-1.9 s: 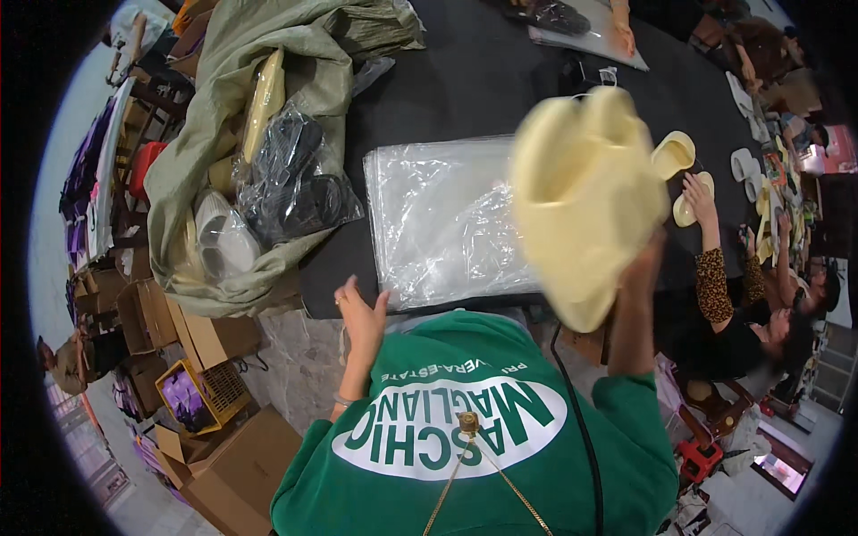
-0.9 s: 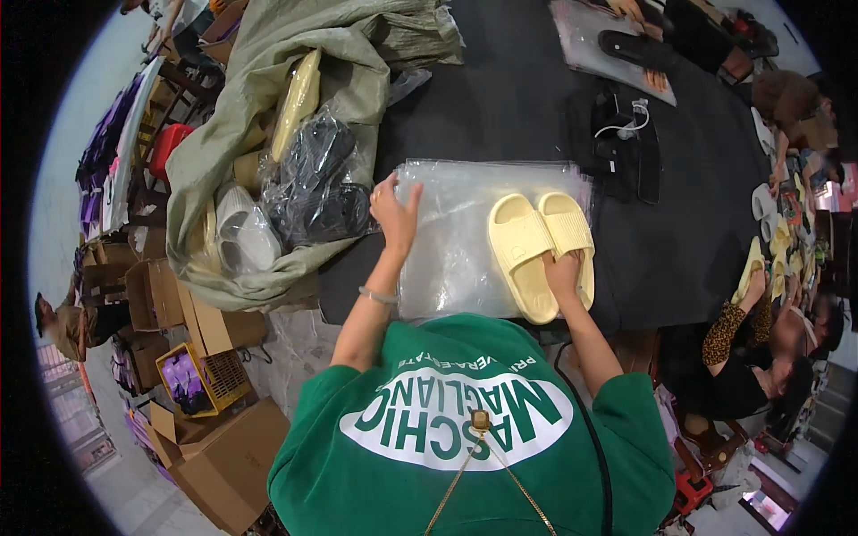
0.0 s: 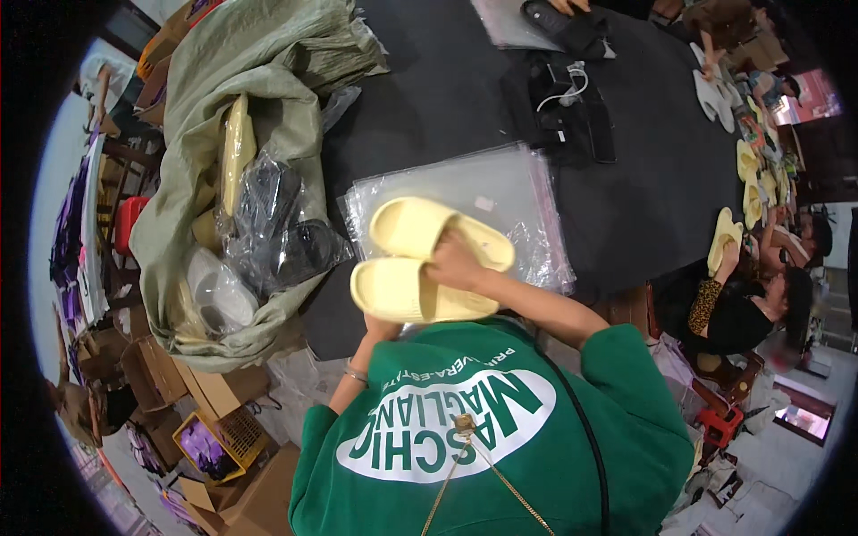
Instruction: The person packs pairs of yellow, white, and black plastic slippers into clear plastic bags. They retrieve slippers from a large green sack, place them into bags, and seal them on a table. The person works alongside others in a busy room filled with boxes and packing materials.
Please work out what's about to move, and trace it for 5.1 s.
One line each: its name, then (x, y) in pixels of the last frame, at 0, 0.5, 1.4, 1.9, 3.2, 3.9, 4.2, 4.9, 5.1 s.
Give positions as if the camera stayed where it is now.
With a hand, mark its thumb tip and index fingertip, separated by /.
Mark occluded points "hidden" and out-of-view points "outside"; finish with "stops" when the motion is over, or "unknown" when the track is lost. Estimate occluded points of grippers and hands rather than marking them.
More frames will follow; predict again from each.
pair of yellow slippers: (429, 261) (486, 206) (692, 145) stops
pair of black slippers: (279, 228) (279, 228) (279, 228) (279, 228) (262, 192) (459, 232) (458, 232) (443, 242) (444, 243)
clear plastic bag: (282, 228) (282, 228) (282, 228) (282, 228) (277, 218) (458, 236) stops
left hand: (411, 289)/(400, 267) (407, 291)/(393, 264) (406, 291)/(391, 265) (363, 273)/(336, 256) (278, 227)/(251, 199) (365, 289)/(366, 275) (391, 272)/(384, 277) (376, 264)/(369, 262) (373, 268)/(373, 269)
right hand: (426, 266)/(421, 243) (485, 205)/(495, 186) (616, 142)/(620, 131) (468, 233)/(462, 228) (461, 226)/(455, 226) (583, 209)/(566, 204) (544, 207)/(549, 199) (560, 229)/(555, 230) (572, 235)/(563, 235)

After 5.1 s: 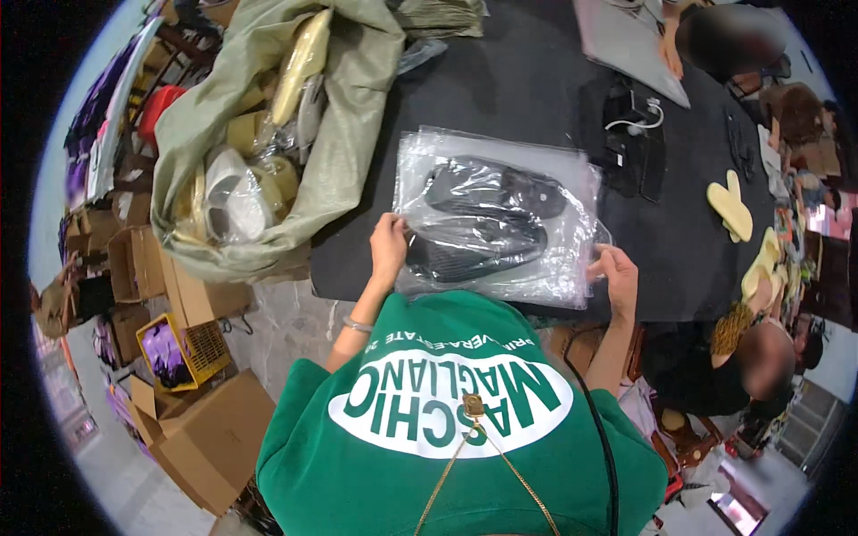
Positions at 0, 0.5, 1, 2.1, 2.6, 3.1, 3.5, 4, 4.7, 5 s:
pair of black slippers: (483, 218) (488, 219) (484, 214) (726, 284) (484, 215) (545, 212) (552, 210) stops
clear plastic bag: (496, 221) (500, 222) (495, 220) (505, 220) (474, 226) stops
pair of white slippers: (236, 197) (236, 197) (236, 197) (236, 197) (236, 197) (236, 197) (236, 197) (236, 197) (223, 168) (388, 123)
clear plastic bag: (236, 197) (236, 197) (236, 197) (236, 197) (236, 197) (236, 197) (236, 197) (236, 197) (224, 170) (390, 130)
left hand: (402, 221)/(402, 222) (400, 250)/(387, 249) (412, 260)/(398, 261) (408, 262)/(397, 262) (426, 256)/(431, 227) (442, 290)/(438, 234) (457, 212)/(450, 174) (372, 171)/(339, 148) (249, 181)/(227, 175) (449, 173)/(409, 123)
right hand: (604, 252)/(595, 249) (554, 261)/(550, 235) (485, 228)/(497, 205) (711, 304)/(714, 299) (535, 215)/(534, 197) (546, 211)/(555, 202) (555, 207)/(572, 193) stops

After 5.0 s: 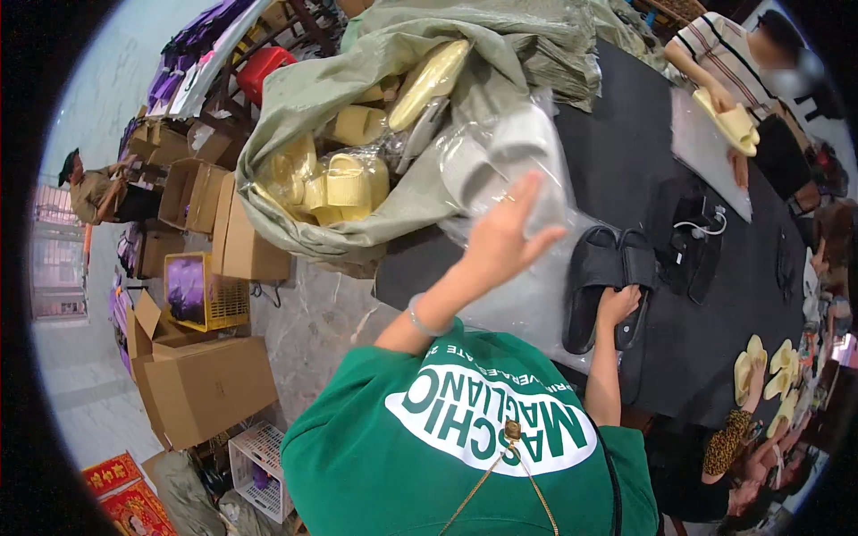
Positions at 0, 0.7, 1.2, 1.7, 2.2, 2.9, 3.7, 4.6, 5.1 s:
pair of black slippers: (610, 285) (618, 281) (753, 350) (735, 351) stops
pair of white slippers: (507, 167) (528, 191) (533, 206) (546, 263) stops
clear plastic bag: (507, 174) (532, 201) (523, 223) (540, 269) (544, 273) (563, 280) (572, 283) stops
left hand: (547, 228)/(529, 175) (474, 167)/(472, 178) (452, 163)/(470, 161) (454, 264)/(435, 244) (458, 223)/(454, 223) (458, 288)/(457, 289) (457, 294)/(454, 288) stops
right hand: (615, 288)/(631, 277) (625, 288)/(635, 277) (771, 352)/(769, 340) (656, 326)/(641, 326) (605, 335)/(584, 338) (673, 320)/(652, 309) (635, 348)/(642, 336) (615, 336)/(614, 332) (610, 328)/(624, 317)

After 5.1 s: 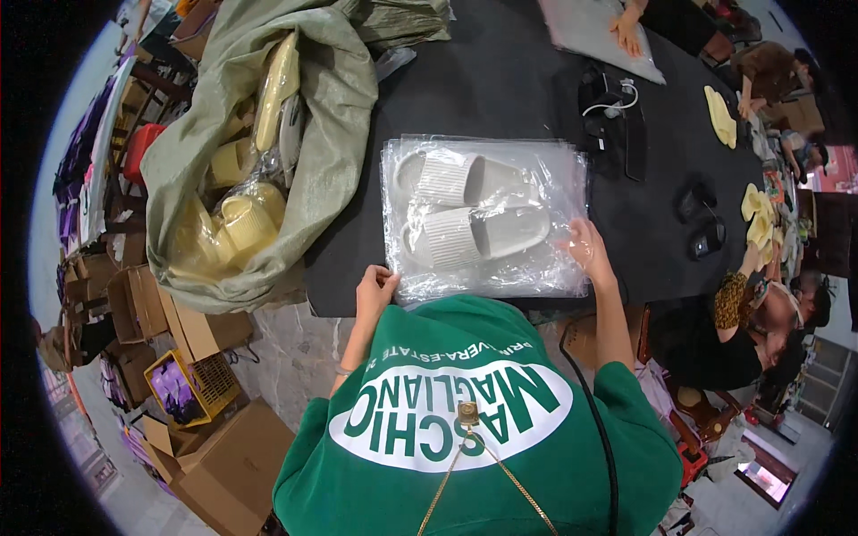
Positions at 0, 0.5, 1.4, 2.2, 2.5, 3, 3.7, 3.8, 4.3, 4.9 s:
pair of white slippers: (472, 209) (466, 212) (683, 205) (535, 212) (540, 214) (542, 215) (654, 166) (706, 163) (737, 213) (737, 213)
left hand: (396, 277)/(386, 273) (422, 280)/(398, 238) (425, 278)/(403, 235) (452, 274)/(431, 223) (454, 231)/(441, 198) (430, 173)/(411, 149) (401, 175)/(380, 157) (402, 175)/(381, 157) (388, 184)/(363, 168) (396, 197)/(372, 193)
right hand: (559, 242)/(570, 225) (483, 234)/(471, 205) (680, 215)/(683, 202) (533, 209)/(539, 198) (537, 206)/(552, 190) (539, 207)/(551, 196) (613, 175)/(623, 153) (692, 167)/(703, 157) (552, 207)/(561, 193) (566, 215)/(589, 212)

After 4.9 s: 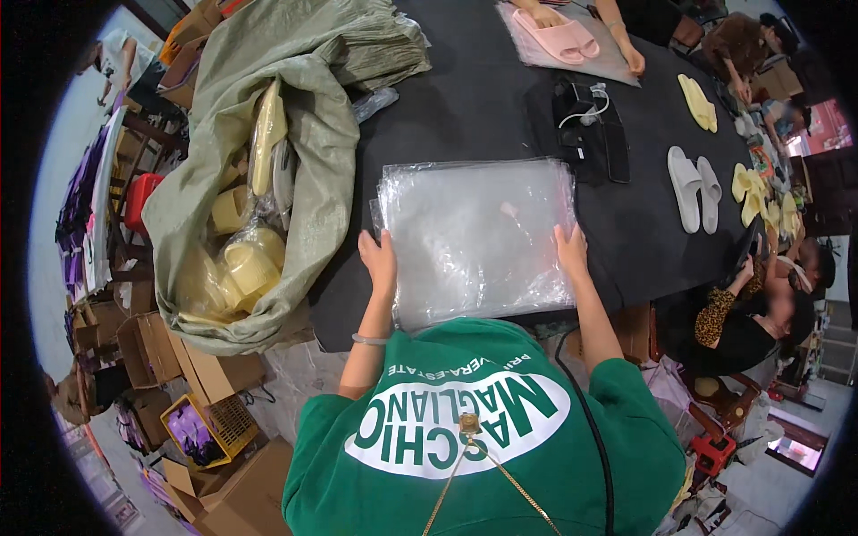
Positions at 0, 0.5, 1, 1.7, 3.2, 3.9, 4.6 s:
pair of yellow slippers: (267, 134) (267, 134) (267, 134) (267, 134) (267, 134) (258, 111) (366, 153)
clear plastic bag: (267, 134) (267, 134) (267, 134) (267, 134) (267, 134) (258, 111) (365, 181)
left hand: (388, 230)/(366, 229) (402, 239)/(390, 248) (406, 244)/(386, 251) (405, 222)/(395, 231) (290, 183)/(257, 180) (261, 130)/(245, 133) (293, 174)/(309, 162)
right hand: (555, 227)/(578, 220) (549, 234)/(573, 222) (549, 235)/(571, 221) (546, 235)/(569, 221) (463, 242)/(458, 227) (473, 256)/(469, 242) (455, 219)/(445, 202)

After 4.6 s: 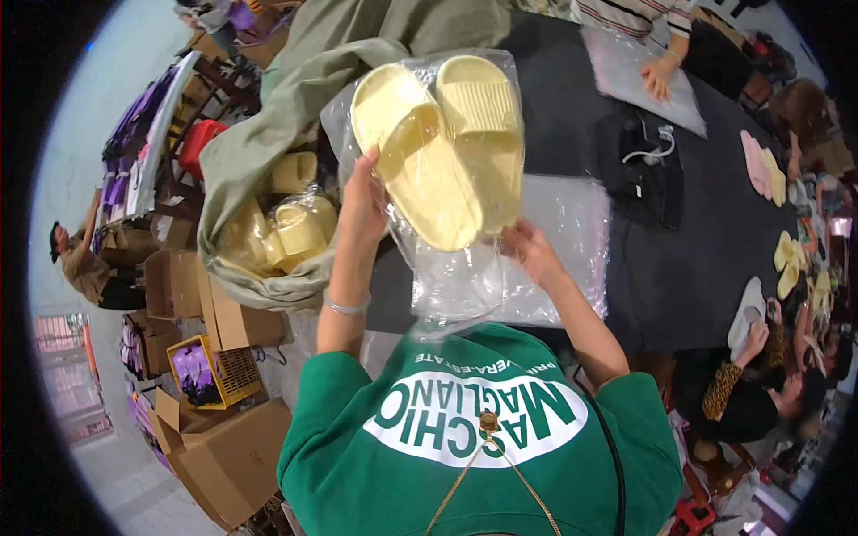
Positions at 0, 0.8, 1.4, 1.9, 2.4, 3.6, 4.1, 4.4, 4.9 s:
pair of yellow slippers: (440, 147) (485, 213) (492, 223) (494, 226) (496, 226) (477, 255) (496, 220) (503, 222) (503, 222)
clear plastic bag: (434, 174) (501, 232) (508, 237) (511, 244) (510, 241) (543, 234) stops
left hand: (369, 151)/(385, 143) (399, 260)/(391, 253) (406, 258)/(409, 264) (423, 283)/(422, 287) (422, 282)/(417, 286) (463, 291)/(463, 268) (475, 290)/(457, 253) stops
right hand: (511, 229)/(505, 211) (609, 246)/(592, 251) (635, 229)/(623, 229) (548, 263)/(540, 238) (504, 240)/(504, 223) (485, 241)/(487, 233) (502, 232)/(516, 205) (566, 284)/(591, 261) (615, 293)/(626, 272)

